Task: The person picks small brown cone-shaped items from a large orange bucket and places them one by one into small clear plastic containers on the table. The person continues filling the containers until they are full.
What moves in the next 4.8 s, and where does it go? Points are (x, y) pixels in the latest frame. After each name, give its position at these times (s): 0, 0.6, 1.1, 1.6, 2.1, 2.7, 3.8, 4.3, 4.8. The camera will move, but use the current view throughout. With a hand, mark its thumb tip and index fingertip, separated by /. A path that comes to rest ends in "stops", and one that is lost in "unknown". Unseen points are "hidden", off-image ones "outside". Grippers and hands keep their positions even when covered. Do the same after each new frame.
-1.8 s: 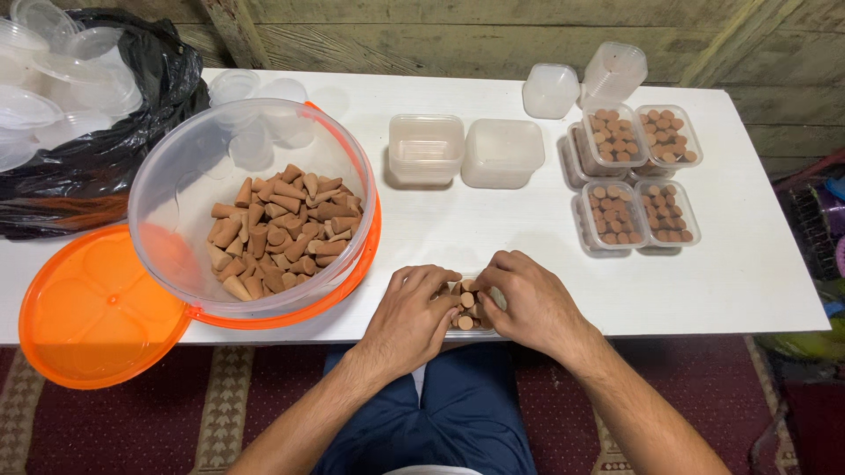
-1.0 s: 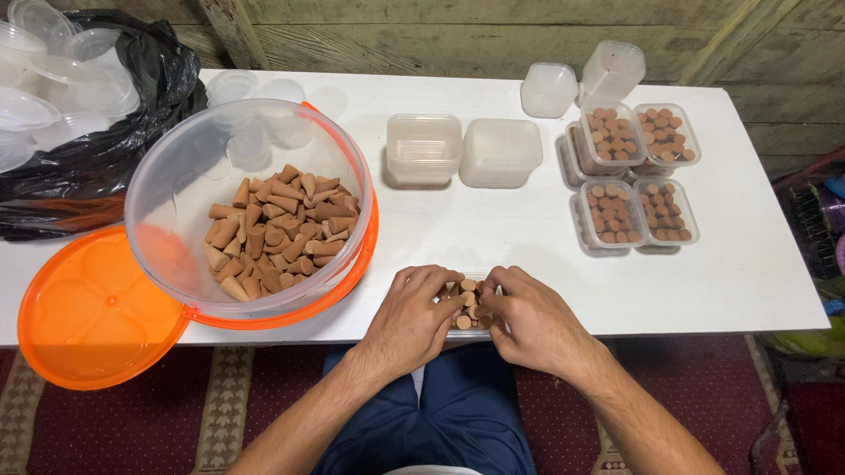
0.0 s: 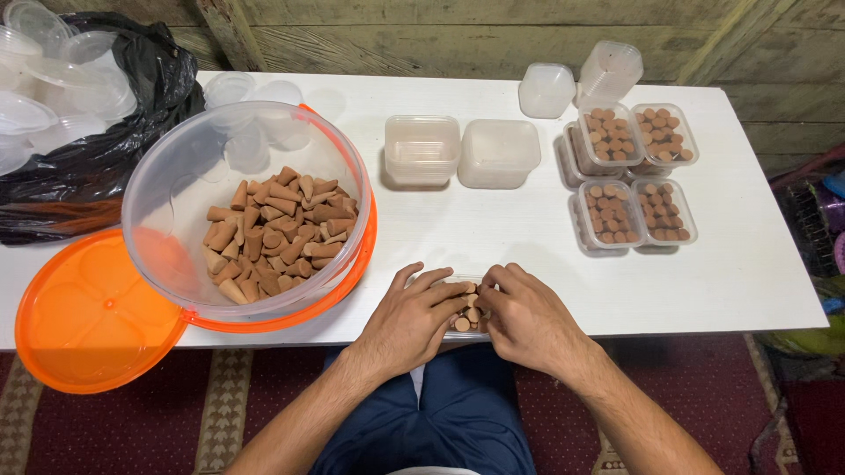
small brown cone: hidden hidden hidden hidden hidden hidden (261, 184) (251, 180) (465, 266)
left hand: (457, 315)/(466, 306) (458, 317)/(466, 306) (443, 315)/(458, 304) (380, 332)/(409, 321) (190, 222)/(210, 205) (216, 176)/(247, 184) (268, 196)/(269, 178) (269, 205)/(261, 172) (460, 286)/(453, 277)
right hand: (497, 317)/(487, 316) (493, 313)/(484, 310) (496, 304)/(488, 300) (461, 258)/(439, 259) (324, 191)/(283, 193) (272, 168)/(266, 146) (274, 175)/(269, 161) (351, 170)/(344, 163) (486, 298)/(487, 270)

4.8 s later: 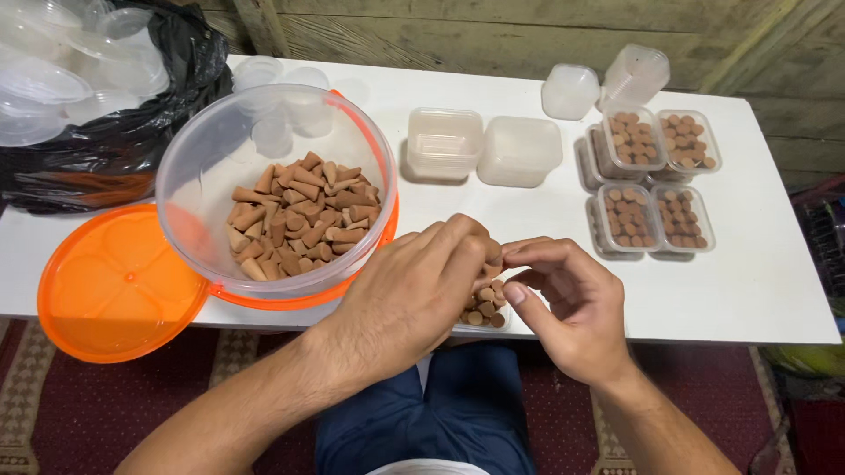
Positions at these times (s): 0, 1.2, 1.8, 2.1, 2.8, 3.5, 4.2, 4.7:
small brown cone: (492, 253) (471, 298) (469, 296) (470, 298) (468, 296) (470, 299) (471, 298) (483, 283)
left hand: (486, 274)/(480, 263) (449, 332)/(453, 262) stops
right hand: (509, 288)/(511, 261) (478, 293)/(477, 290) (478, 305)/(477, 289) (479, 313)/(478, 291) (473, 297)/(473, 293) (473, 313)/(471, 299) (476, 308)/(477, 301) (492, 284)/(492, 282)

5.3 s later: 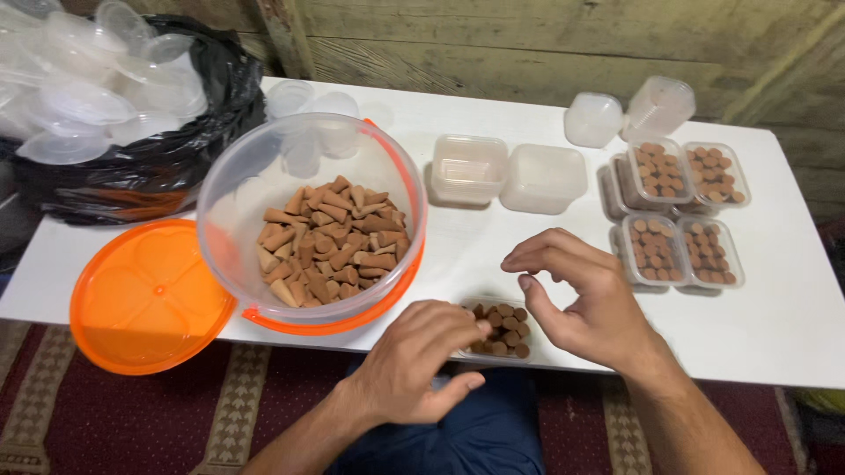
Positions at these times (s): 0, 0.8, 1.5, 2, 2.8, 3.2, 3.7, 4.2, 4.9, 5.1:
left hand: (486, 377)/(486, 329) (282, 174)/(298, 163) (301, 213)/(312, 216) (300, 218)/(304, 222) (304, 207)/(313, 183) (290, 231)/(297, 207) (298, 232)/(308, 213) (304, 236)/(300, 218) (287, 217)/(308, 201) (293, 227)/(308, 205)
right hand: (526, 273)/(505, 272) (336, 188)/(314, 183) (348, 183)/(329, 168) (337, 196)/(327, 178) (337, 186)/(326, 160) (334, 190)/(325, 163) stops

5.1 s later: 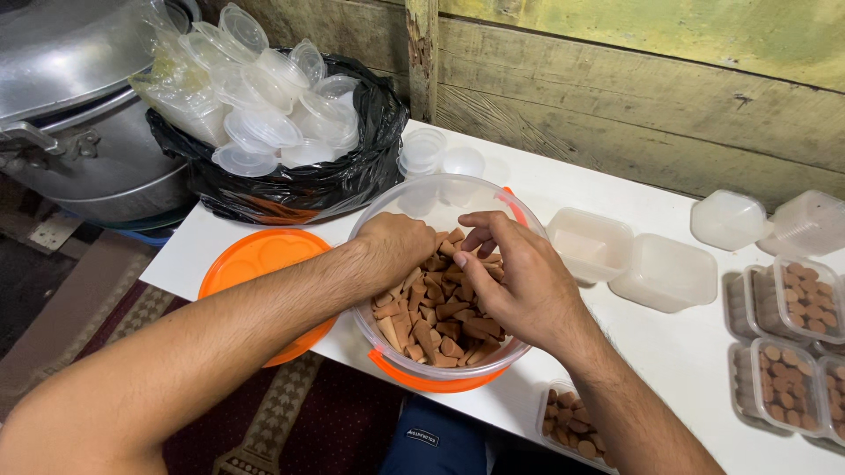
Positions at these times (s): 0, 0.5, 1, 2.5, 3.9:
small brown cone: hidden hidden hidden (438, 234) (595, 425)
left hand: (397, 263)/(415, 244) (422, 238)/(437, 218) (405, 262)/(426, 240) (419, 270)/(425, 243) (565, 474)/(584, 393)
right hand: (463, 256)/(463, 224) (471, 251)/(467, 216) (472, 253)/(468, 217) (523, 236)/(518, 224) (600, 451)/(594, 439)

